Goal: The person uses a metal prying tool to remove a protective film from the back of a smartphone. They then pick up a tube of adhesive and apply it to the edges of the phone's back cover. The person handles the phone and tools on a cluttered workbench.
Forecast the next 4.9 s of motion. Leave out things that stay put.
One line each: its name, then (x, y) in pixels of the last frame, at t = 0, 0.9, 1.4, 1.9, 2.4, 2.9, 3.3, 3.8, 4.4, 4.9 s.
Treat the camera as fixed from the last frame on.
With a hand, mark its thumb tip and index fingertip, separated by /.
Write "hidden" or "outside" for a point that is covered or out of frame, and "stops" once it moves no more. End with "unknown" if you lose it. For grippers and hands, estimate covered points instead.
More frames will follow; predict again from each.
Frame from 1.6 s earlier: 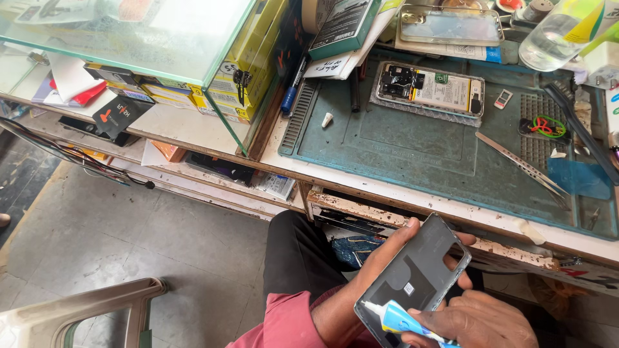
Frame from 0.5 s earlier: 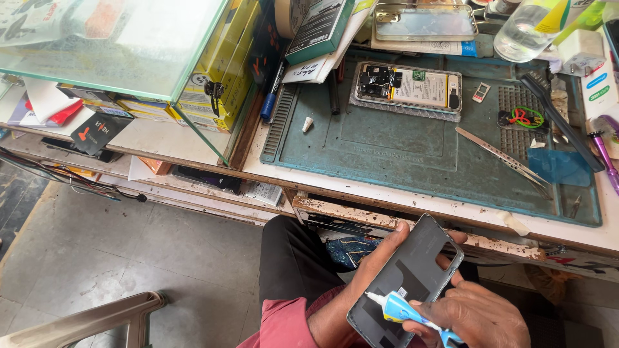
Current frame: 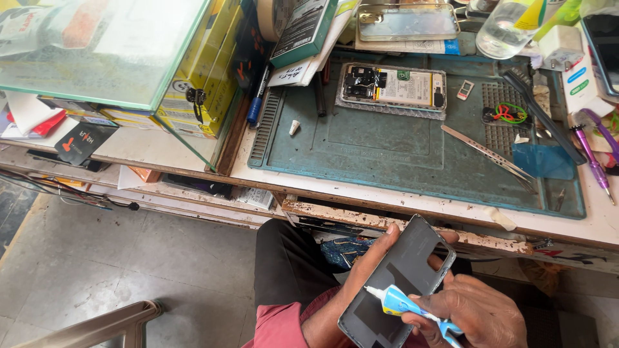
smartphone back cover: (398, 285) (397, 284) (395, 283) (400, 284) (401, 286) (399, 289) (401, 289) (400, 286) (340, 245) (362, 259)
blue adhesive tube: (404, 305) (420, 287) (427, 274) (441, 263) (450, 257) (460, 252) (464, 248) (466, 247) (471, 235) (475, 199)
left hand: (391, 224)/(447, 243) (391, 229)/(444, 244) (385, 229)/(446, 241) (389, 228)/(453, 243) (394, 224)/(455, 242) (392, 236)/(439, 265) (391, 234)/(448, 260) (389, 233)/(443, 254) (314, 212)/(369, 181) (327, 230)/(390, 215)
right hand: (405, 313)/(418, 301) (423, 297)/(437, 294) (435, 287)/(443, 281) (445, 272)/(461, 272) (452, 263)/(465, 264) (461, 257)/(467, 260) (466, 253)/(481, 257) (473, 252)/(485, 258) (485, 243)/(472, 227) (474, 218)/(479, 195)

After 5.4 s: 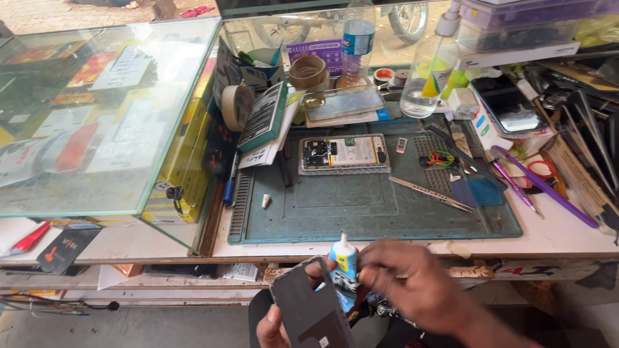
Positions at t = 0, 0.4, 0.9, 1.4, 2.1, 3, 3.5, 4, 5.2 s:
smartphone back cover: (312, 314) (284, 325) (327, 310) (343, 307) (344, 308) (350, 308) (324, 300) (332, 292) (373, 142)
blue adhesive tube: (344, 267) (313, 271) (359, 270) (376, 275) (377, 277) (385, 286) (464, 142) (460, 130) (460, 130)
small white tube cap: (266, 201) (318, 209) (395, 220) (404, 236) (404, 241) hidden hidden hidden hidden
left hand: (272, 302)/(326, 262) (240, 316)/(300, 264) (296, 299)/(346, 265) (317, 303)/(367, 270) (319, 300)/(366, 270) (328, 294)/(373, 279) (295, 285)/(344, 256) (290, 268)/(340, 238) (282, 203)/(274, 177)
right hand: (365, 273)/(357, 266) (278, 199)/(246, 198) (401, 220)/(395, 212) (413, 236)/(407, 227) (411, 244)/(404, 234) (391, 266)/(409, 264) (505, 148)/(509, 144) (470, 174)/(474, 178) (402, 181)/(386, 139)

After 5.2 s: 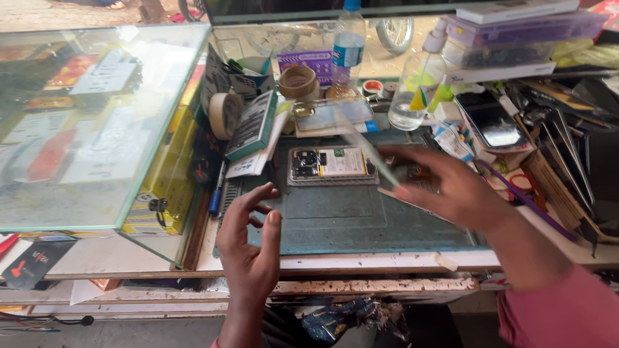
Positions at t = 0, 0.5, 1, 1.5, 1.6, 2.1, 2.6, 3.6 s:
smartphone back cover: (369, 155) (336, 159) (335, 162) stops
left hand: (276, 215)/(268, 188) (287, 211)/(280, 185) (286, 213)/(285, 194) (285, 214)/(284, 194) (286, 215)/(285, 195) (310, 215)/(295, 174) (311, 218)/(298, 179) (312, 219)/(299, 178)
right hand: (398, 195)/(382, 152) (359, 179)/(343, 150) (357, 181)/(342, 153) (357, 184)/(343, 154) (357, 184)/(343, 155) (355, 185)/(341, 157) (357, 185)/(339, 157) (359, 176)/(343, 160)

